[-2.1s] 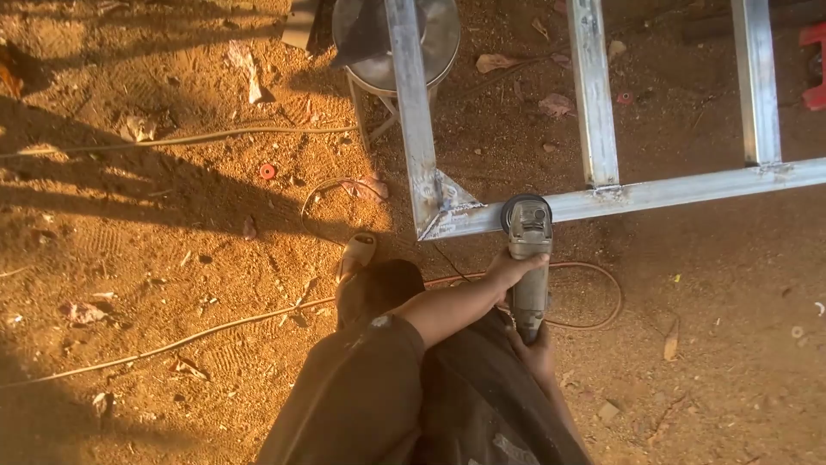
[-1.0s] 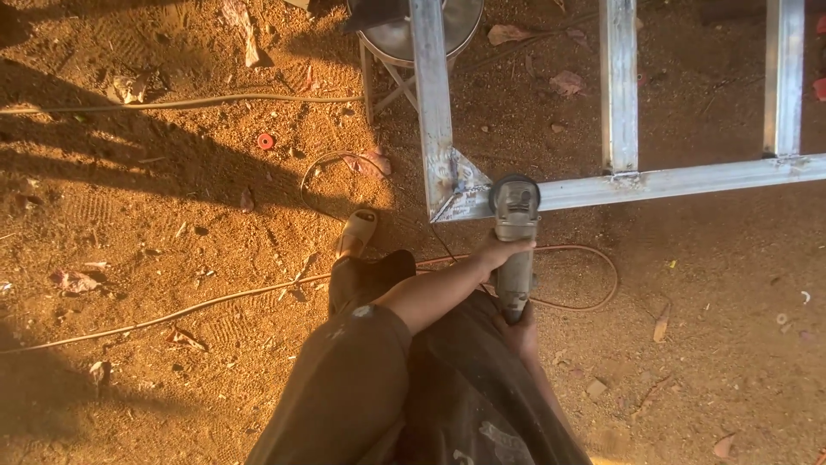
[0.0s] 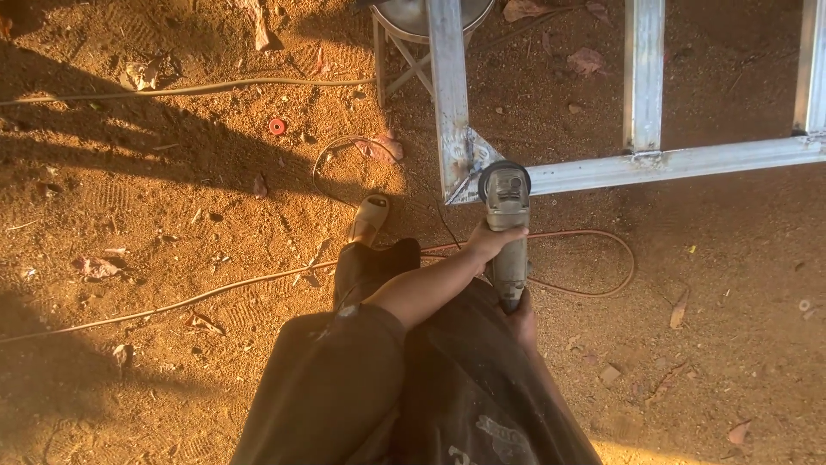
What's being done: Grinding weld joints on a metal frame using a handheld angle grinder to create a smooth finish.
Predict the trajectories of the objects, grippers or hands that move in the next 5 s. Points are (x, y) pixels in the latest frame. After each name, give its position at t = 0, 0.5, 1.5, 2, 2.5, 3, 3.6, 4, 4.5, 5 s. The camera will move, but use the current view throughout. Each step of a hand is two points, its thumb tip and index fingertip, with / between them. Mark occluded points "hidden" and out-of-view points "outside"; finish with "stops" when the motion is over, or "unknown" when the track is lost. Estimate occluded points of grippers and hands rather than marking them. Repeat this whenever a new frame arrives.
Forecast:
gray angle grinder: (507, 230) (501, 225) (499, 244) (491, 246) (497, 247) (510, 236) (526, 215) (512, 201) (503, 184) (511, 205)
left hand: (537, 233)/(514, 225) (532, 225)/(509, 219) (527, 244)/(505, 237) (524, 248)/(497, 237) (526, 252)/(498, 236) (539, 236)/(510, 226) (555, 219)/(533, 205) (541, 198)/(514, 195) (531, 177)/(505, 176) (543, 202)/(518, 196)
right hand: (492, 306)/(515, 290) (486, 299)/(508, 285) (488, 323)/(516, 301) (484, 323)/(511, 302) (486, 320)/(513, 303) (499, 316)/(520, 298) (496, 296)/(513, 288) (503, 286)/(522, 276) (494, 270)/(516, 255) (506, 292)/(522, 279)

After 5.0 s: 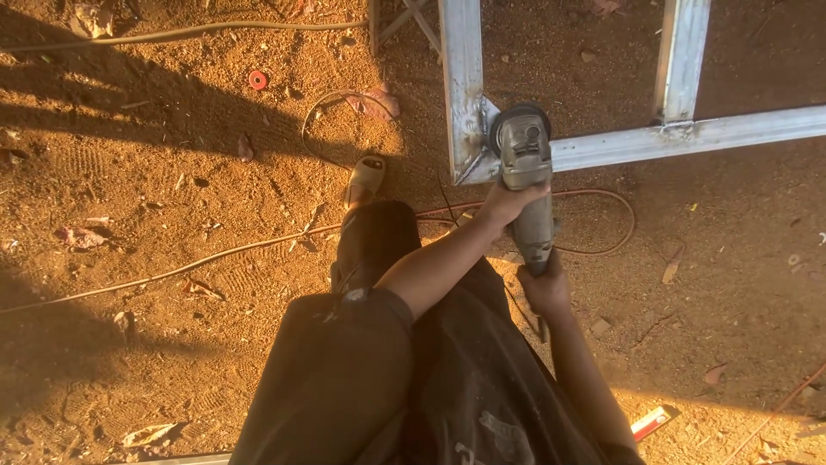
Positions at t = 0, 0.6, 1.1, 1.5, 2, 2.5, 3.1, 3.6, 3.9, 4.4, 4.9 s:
gray angle grinder: (528, 182) (533, 183) (527, 161) (521, 182) (517, 185) (504, 204) (509, 213) (505, 224) (494, 232) (491, 232) (509, 192)
left hand: (570, 187)/(537, 173) (570, 190)/(539, 177) (565, 162)/(532, 157) (560, 190)/(524, 175) (554, 192)/(525, 177) (546, 210)/(514, 198) (549, 214)/(516, 201) (542, 230)/(512, 219) (524, 240)/(497, 225) (520, 241)/(499, 227) (541, 205)/(517, 191)
right hand: (518, 272)/(534, 257) (517, 268)/(536, 253) (523, 252)/(537, 236) (506, 272)/(521, 260) (514, 272)/(530, 256) (508, 289)/(531, 261) (509, 294)/(535, 268) (501, 301)/(527, 281) (480, 313)/(510, 295) (478, 314)/(508, 292) (487, 275)/(506, 258)

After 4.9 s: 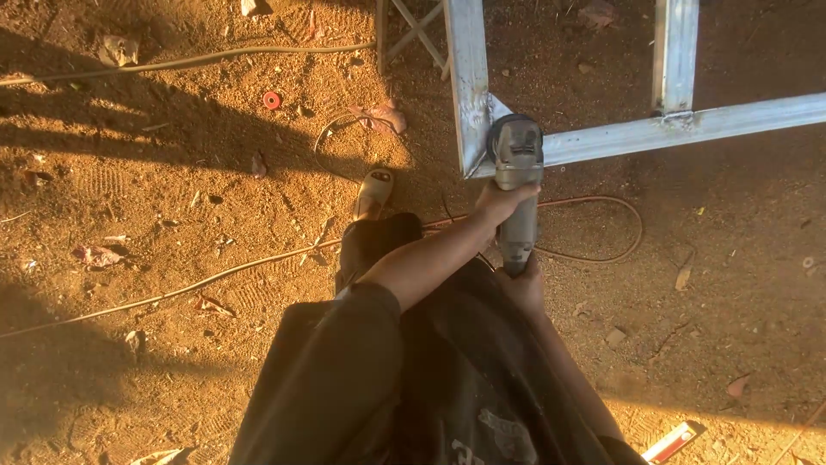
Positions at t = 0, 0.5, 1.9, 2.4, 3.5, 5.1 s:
gray angle grinder: (518, 187) (508, 162) (510, 111) (527, 117) (542, 166) (610, 225)
left hand: (549, 193)/(525, 185) (540, 158)/(508, 152) (542, 96)/(510, 102) (560, 99)/(517, 110) (581, 156)/(541, 156) (638, 248)/(622, 207)
right hand: (498, 272)/(516, 255) (501, 248)/(515, 238) (521, 207)/(532, 194) (557, 206)/(569, 185) (560, 251)/(574, 218) (604, 265)/(593, 240)

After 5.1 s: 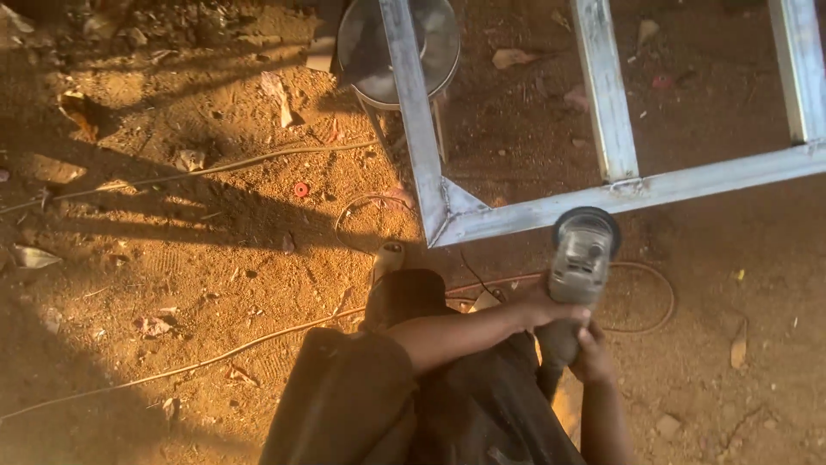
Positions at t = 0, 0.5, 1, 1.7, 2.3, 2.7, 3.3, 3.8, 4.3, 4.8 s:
gray angle grinder: (573, 291) (590, 302) (605, 312) (619, 315) (542, 248) (540, 253) (502, 259) (550, 256) (569, 245) (589, 241)
left hand: (583, 312)/(577, 273) (414, 189)/(399, 198) (424, 152)/(415, 173) (563, 297)/(571, 284) (583, 263)/(553, 236) (568, 257)/(549, 247) (537, 257)/(512, 248) (571, 266)/(552, 254) (599, 253)/(576, 240) (637, 250)/(596, 236)

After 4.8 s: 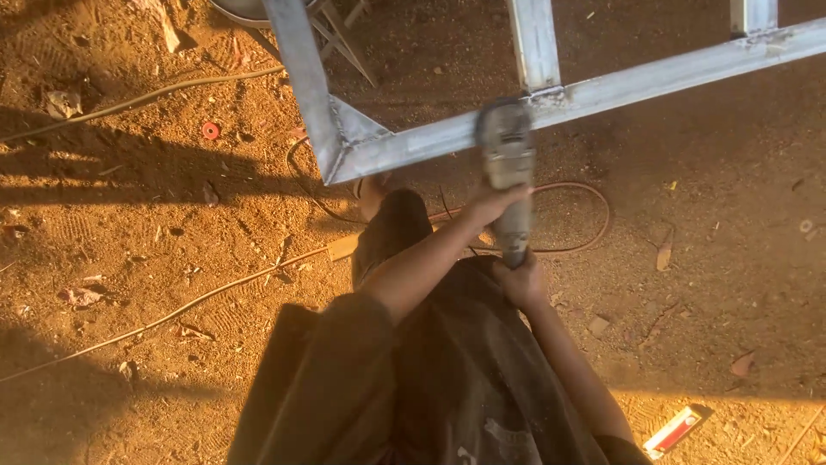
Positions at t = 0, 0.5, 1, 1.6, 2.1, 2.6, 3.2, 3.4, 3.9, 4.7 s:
gray angle grinder: (510, 177) (485, 178) (460, 201) (510, 193) (472, 187) (508, 177) (552, 167) (600, 148) (571, 164) (571, 156)
left hand: (550, 189)/(515, 172) (521, 181)/(489, 180) (509, 185)/(480, 179) (537, 196)/(507, 183) (497, 191)/(471, 183) (538, 178)/(501, 170) (623, 158)/(568, 159) (651, 160)/(611, 149) (642, 158)/(588, 156) (620, 158)/(567, 156)
right hand: (495, 265)/(512, 258) (488, 264)/(516, 239) (500, 286)/(517, 256) (524, 286)/(545, 260) (502, 269)/(516, 247) (523, 274)/(543, 252) (552, 259)/(568, 257) (564, 244)/(579, 243) (566, 262)/(583, 259) (553, 253)/(572, 250)

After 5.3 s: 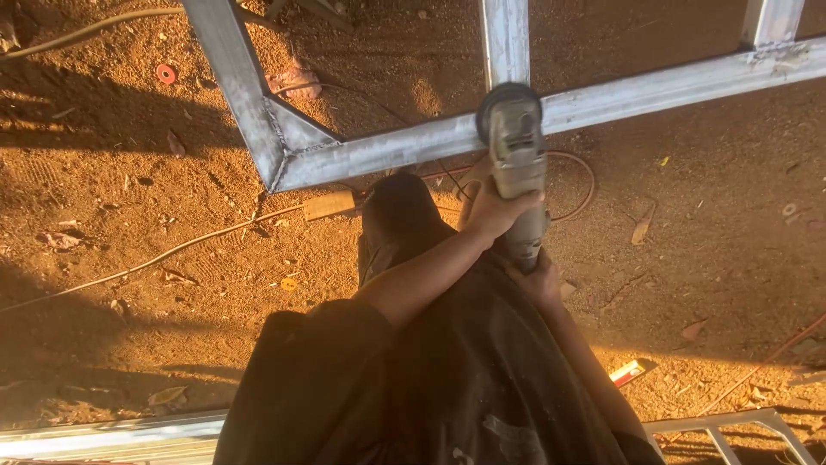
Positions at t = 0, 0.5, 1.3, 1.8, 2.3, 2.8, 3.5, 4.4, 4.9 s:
gray angle grinder: (519, 173) (497, 170) (537, 167) (578, 75) (569, 99) (599, 72) (588, 34) (591, 51) (585, 135)
left hand: (544, 197)/(503, 174) (531, 188)/(489, 167) (582, 193)/(538, 163) (622, 113)/(583, 89) (614, 100)/(588, 85) (647, 80)/(617, 66) (657, 15)/(602, 26) (651, 28)/(599, 37) (639, 100)/(590, 123)
right hand: (500, 268)/(526, 257) (497, 263)/(518, 247) (529, 260)/(552, 254) (612, 177)/(630, 161) (659, 153)/(656, 130) (699, 125)/(694, 104) (700, 73)/(700, 48) (711, 74)/(709, 57) (685, 160)/(674, 141)

